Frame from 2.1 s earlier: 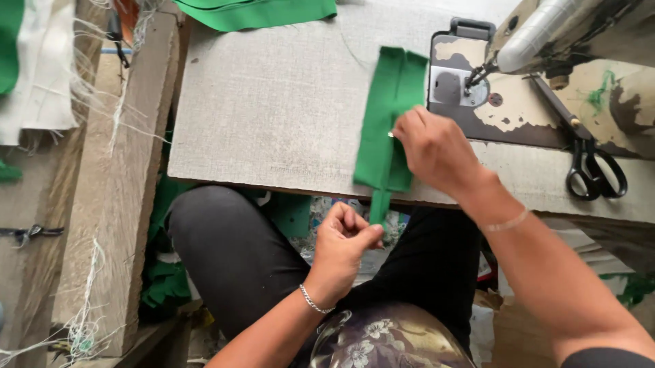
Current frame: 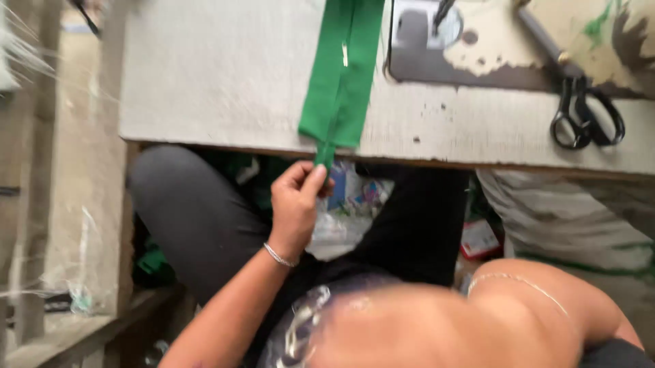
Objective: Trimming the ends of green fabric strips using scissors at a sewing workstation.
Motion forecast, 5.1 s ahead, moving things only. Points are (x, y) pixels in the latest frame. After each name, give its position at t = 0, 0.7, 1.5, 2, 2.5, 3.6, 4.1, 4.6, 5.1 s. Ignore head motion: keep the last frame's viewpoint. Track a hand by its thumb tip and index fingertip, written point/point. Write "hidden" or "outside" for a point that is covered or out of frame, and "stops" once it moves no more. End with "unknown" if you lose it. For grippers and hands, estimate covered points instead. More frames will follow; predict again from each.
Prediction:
green fabric zipper strip: (343, 66) (304, 129) (313, 122) (336, 175) (225, 218) (175, 163) hidden hidden hidden
left hand: (321, 169)/(327, 174) (239, 201)/(245, 201) (191, 164)/(193, 170) (274, 231)/(283, 216) (201, 241)/(188, 211) (164, 173)/(166, 176) (134, 134)/(126, 120) (217, 244)/(204, 226) (250, 250)/(192, 230)
right hand: outside (347, 92)/(344, 62) (375, 74)/(374, 53) (405, 112)/(377, 103) (388, 118)/(387, 115) (415, 78)/(413, 71) (381, 97)/(399, 46) (251, 6)/outside (266, 56)/outside

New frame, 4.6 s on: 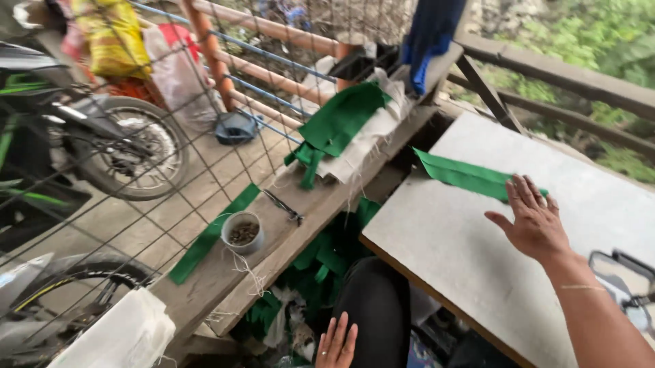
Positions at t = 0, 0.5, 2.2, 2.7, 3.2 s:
green fabric zipper strip: (469, 177) (472, 200) (508, 277) (508, 274) (490, 251)
left hand: (352, 344)/(356, 321) outside/(353, 319) (544, 337)/(567, 340) (545, 339)/(573, 335) (532, 324)/(539, 305)
right hand: (490, 217)/(508, 183) (483, 245)/(504, 213) unknown

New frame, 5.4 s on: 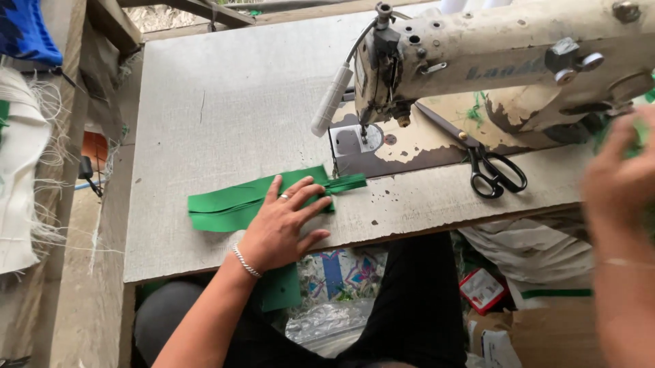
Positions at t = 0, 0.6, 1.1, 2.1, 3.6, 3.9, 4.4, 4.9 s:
green fabric zipper strip: (262, 199) (294, 179) (299, 183) (301, 138) (301, 135) (298, 136) (292, 119) (195, 202)
left hand: (328, 232)/(330, 200) (358, 213)/(359, 183) (368, 216)/(367, 174) (352, 172)/(363, 144) (360, 178)/(364, 148) (355, 178)/(361, 151) (351, 152)/(356, 121) (268, 198)/(257, 161)

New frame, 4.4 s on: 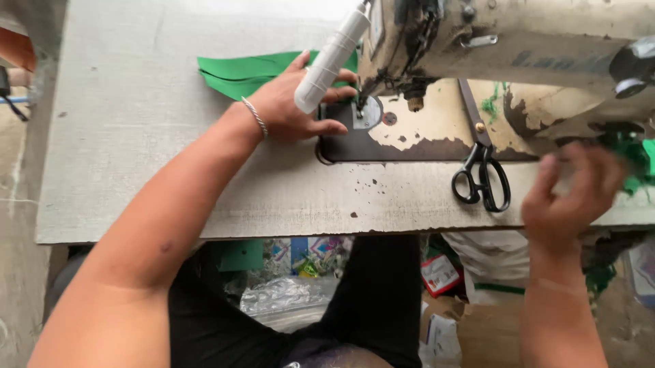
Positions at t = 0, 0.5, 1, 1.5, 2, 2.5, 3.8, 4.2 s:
green fabric zipper strip: (276, 74) (136, 161) (139, 223) (132, 219) (132, 185) (133, 185) (135, 185) (141, 191)
black-handled tailor's scissors: (481, 138) (474, 155) (309, 272) (369, 230) (315, 257) (295, 243) (317, 234) (323, 242)
left hand: (342, 130)/(355, 92) (234, 170)/(224, 121) (229, 224)/(205, 187) (224, 228)/(205, 197) (221, 200)/(207, 174) (223, 202)/(203, 170) (226, 215)/(214, 185) (229, 204)/(222, 205)
right hand: (546, 155)/(564, 147) (475, 201)/(477, 173) (327, 318)/(321, 273) (368, 264)/(374, 239) (321, 323)/(324, 270) (299, 300)/(302, 251) (321, 288)/(326, 241) (330, 291)/(333, 244)

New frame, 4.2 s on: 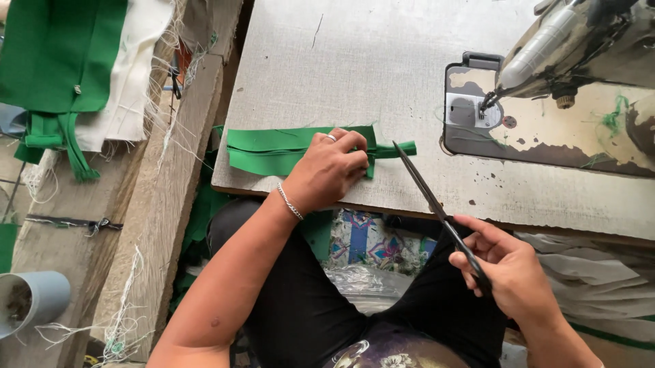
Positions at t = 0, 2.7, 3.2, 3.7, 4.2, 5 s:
green fabric zipper strip: (300, 150) (355, 203) (354, 68) (374, 132) (360, 118) (360, 133)
black-handled tailor's scissors: (444, 217) hidden hidden hidden (591, 151) (591, 151)
left hand: (365, 172)/(361, 171) (415, 208)/(431, 185) (344, 45)/(349, 15) (371, 194)/(385, 170) (373, 158)/(381, 140) (372, 173)/(378, 155)

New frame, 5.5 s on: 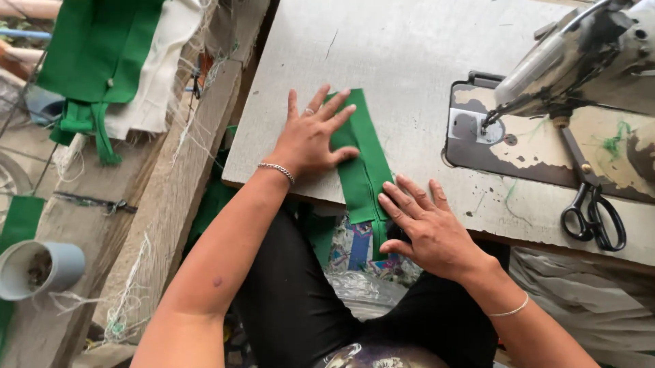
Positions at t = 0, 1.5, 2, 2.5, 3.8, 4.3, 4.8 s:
green fabric zipper strip: (360, 158) (417, 141) (424, 143) (423, 144) (435, 119) (436, 118) (432, 103)
left hand: (359, 152)/(353, 113) (462, 183)/(474, 158) (468, 186)/(481, 161) (471, 183)/(481, 161) (478, 156)/(489, 132) (479, 156)/(490, 132) (478, 141)/(485, 115)

